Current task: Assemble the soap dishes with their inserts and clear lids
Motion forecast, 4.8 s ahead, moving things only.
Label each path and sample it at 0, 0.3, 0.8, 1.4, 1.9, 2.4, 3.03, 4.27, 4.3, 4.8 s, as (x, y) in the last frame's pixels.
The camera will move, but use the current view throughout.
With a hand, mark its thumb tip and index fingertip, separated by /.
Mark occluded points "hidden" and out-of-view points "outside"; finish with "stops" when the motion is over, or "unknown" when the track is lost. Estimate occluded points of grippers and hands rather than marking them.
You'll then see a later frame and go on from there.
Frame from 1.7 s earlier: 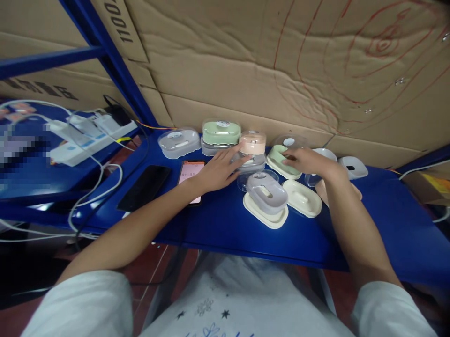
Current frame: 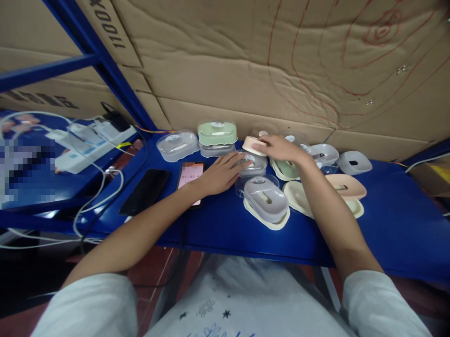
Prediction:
pink soap dish insert: (256, 144) (261, 135) (277, 125) (259, 138) stops
cream soap dish base: (253, 150) (259, 145) (265, 136) hidden hidden (268, 168) stops
gray soap dish insert: (252, 164) (252, 164) (252, 164) (243, 163) (243, 165) (246, 157) (247, 161) (245, 173) stops
green soap dish insert: (217, 134) (217, 134) (217, 134) (217, 134) (217, 134) (217, 134) (218, 134) (229, 138) (229, 138) (227, 141)
clear lid with sticker: (217, 126) (217, 126) (217, 126) (217, 126) (217, 126) (217, 126) (217, 126) (230, 134) (230, 134) hidden
left hand: (238, 174)/(253, 162) (237, 173)/(253, 160) (235, 172)/(249, 158) (232, 160)/(239, 154) (229, 167)/(236, 155) (232, 171)/(235, 162) (211, 147)/(206, 122) (224, 150)/(222, 129) (225, 150)/(222, 129) (224, 150)/(218, 129)
right hand: (252, 146)/(255, 147) (261, 129)/(263, 140) (281, 110)/(277, 122) (245, 171)/(237, 155) (250, 152)/(242, 151) (242, 176)/(241, 171) (250, 157)/(249, 159) unknown

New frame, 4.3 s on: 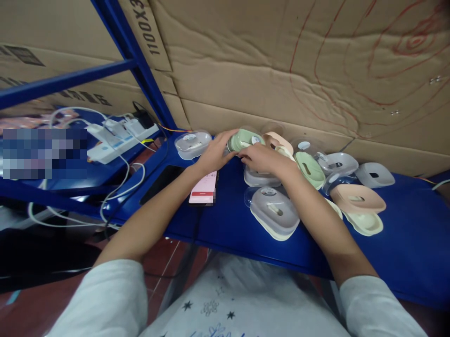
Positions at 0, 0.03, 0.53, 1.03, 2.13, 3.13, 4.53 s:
green soap dish insert: (245, 140) (245, 141) (242, 144) (255, 139) hidden hidden hidden
gray soap dish insert: (236, 150) (236, 150) (236, 150) (236, 150) (246, 140) (250, 125) hidden
gray soap dish insert: (193, 146) (193, 146) (193, 146) (193, 146) (193, 146) (193, 146) (238, 141)
clear lid with sticker: (192, 140) (192, 140) (192, 140) (192, 140) (192, 140) (192, 140) (238, 126)
left hand: (239, 152)/(239, 131) (240, 152)/(239, 131) (239, 152)/(235, 132) (221, 150)/(224, 134) (241, 149)/(237, 120) (235, 148)/(234, 122) (234, 159)/(226, 114)

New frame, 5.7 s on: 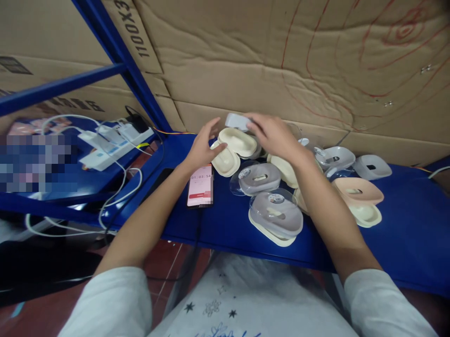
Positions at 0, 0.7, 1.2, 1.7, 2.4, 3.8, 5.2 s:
gray soap dish insert: (238, 122) (347, 156) (348, 164) (350, 171) stops
cream soap dish base: (238, 142) (248, 148) stops
gray soap dish insert: (276, 214) (276, 214) (276, 214) (284, 210) (278, 231) (278, 229) (292, 198)
cream soap dish base: (274, 236) (274, 236) (278, 235) (273, 239) (276, 252) hidden hidden
clear lid with sticker: (274, 201) (274, 201) (274, 201) (274, 201) (274, 201) (279, 225) (286, 192)
cream soap dish base: (299, 199) (299, 199) (299, 199) (299, 199) (299, 199) (299, 199) (336, 232)
left hand: (230, 147)/(222, 121) (237, 152)/(237, 133) (267, 255)/(278, 241) (269, 257)/(271, 251) (269, 251)/(273, 235) (267, 249)/(271, 224) (276, 238)/(284, 216)
right hand: (249, 125)/(239, 120) (354, 172)/(350, 162) (344, 173)/(342, 161) (292, 232)/(287, 207) (290, 258)/(281, 246) (293, 255)/(286, 240) (339, 263)/(333, 253)

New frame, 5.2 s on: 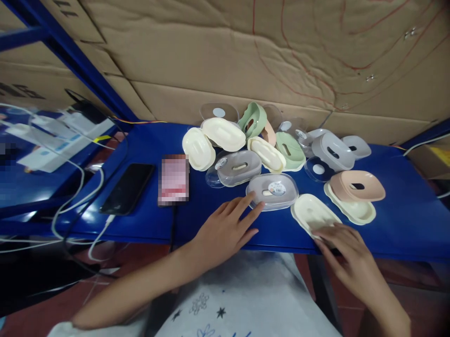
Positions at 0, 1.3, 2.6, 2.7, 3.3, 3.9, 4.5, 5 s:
clear lid with sticker: (218, 172) (218, 172) (226, 195) (253, 220) (266, 224) (357, 210) (384, 189) (384, 189)
gray soap dish insert: (271, 192) (271, 192) (271, 192) (271, 192) (271, 192) (263, 187) (273, 228) (350, 216)
clear lid with sticker: (274, 188) (274, 188) (274, 188) (274, 188) (274, 188) (265, 181) (275, 224) (351, 212)
cream soap dish base: (315, 216) (249, 228) hidden hidden hidden hidden hidden hidden
pink soap dish insert: (358, 186) (286, 218) (257, 228) (257, 229) (264, 229) (350, 209) (380, 192) (380, 192)
left hand: (256, 229)/(264, 205) (248, 250)/(252, 224) (211, 220)/(218, 201) (219, 237)/(234, 226) (258, 251)/(262, 229) (259, 216)/(258, 187) (255, 243)/(261, 225) (240, 214)/(241, 188)
right hand: (318, 245)/(313, 236) (296, 239)/(285, 229) (264, 249)/(262, 230) (267, 245)/(282, 227) (277, 246)/(269, 218) (345, 227)/(377, 208) (281, 248)/(277, 211) unknown

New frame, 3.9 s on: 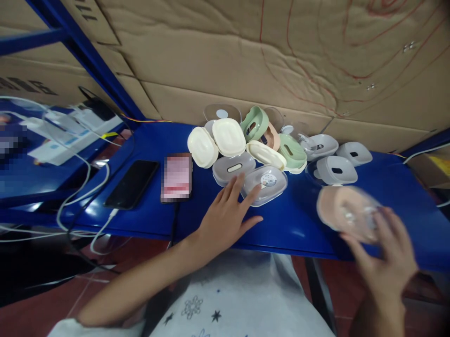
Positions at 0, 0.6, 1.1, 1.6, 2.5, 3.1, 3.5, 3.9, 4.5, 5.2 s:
gray soap dish insert: (233, 168) (233, 168) (233, 168) (236, 179) (235, 173) (238, 168) (266, 183) (280, 207) (264, 214) (259, 213)
cream soap dish base: hidden hidden hidden (239, 193) (238, 197) (235, 198) (227, 180) stops
clear lid with sticker: (355, 214) (382, 194) stops
gray soap dish insert: (264, 186) (272, 226) (350, 218) (423, 211) stops
clear lid with sticker: (266, 182) (274, 223) (348, 215) (427, 207) stops
pink soap dish insert: (348, 213) (378, 197) stops
cream soap dish base: (347, 208) (347, 208) (347, 208) (347, 208) (274, 216) (277, 211) (277, 211) (280, 224) hidden hidden
left hand: (259, 217)/(259, 187) (254, 243)/(260, 225) (240, 213)/(243, 187) (231, 203)/(235, 192) (228, 197)/(232, 178) (230, 211)/(232, 211) (226, 205)/(235, 192) (260, 240)/(272, 220) (251, 231)/(254, 226) (249, 232)/(246, 195)
right hand: (343, 230)/(375, 213) (279, 249)/(277, 212) unknown

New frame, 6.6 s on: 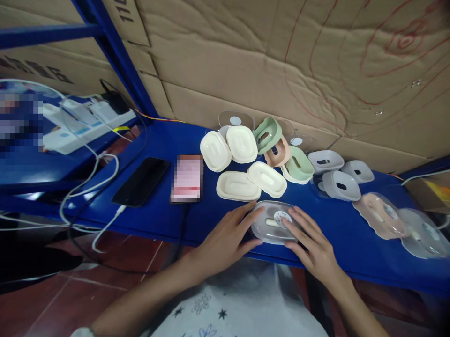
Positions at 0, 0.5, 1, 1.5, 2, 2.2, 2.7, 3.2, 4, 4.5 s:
gray soap dish insert: (274, 223) (274, 224) (320, 210) stops
cream soap dish base: (238, 186) (238, 186) (238, 186) (239, 186) (236, 216) (257, 232) (260, 232) (260, 232) hidden hidden
green soap dish insert: (298, 164) (298, 164) (298, 164) (306, 160) (263, 217) stops
clear lid with sticker: (278, 219) (277, 221) (324, 206) stops
clear lid with sticker: hidden hidden hidden hidden hidden hidden (311, 141) (318, 132) (262, 217) (260, 211)
left hand: (261, 242)/(266, 209) (260, 242)/(265, 211) (256, 242)/(266, 221) (244, 215)/(248, 197) (252, 235)/(258, 209) (251, 238)/(254, 213) (251, 234)/(256, 216) (249, 231)/(253, 201) (249, 232)/(253, 200) (248, 233)/(250, 197)
right hand: (288, 241)/(285, 222) (285, 246)/(282, 226) (333, 205)/(330, 189) (315, 173)/(314, 169) (287, 242)/(272, 231) (278, 237)/(266, 226) (296, 145)/(301, 135) (333, 141)/(333, 135) (279, 240)/(274, 210) (274, 234)/(271, 210)

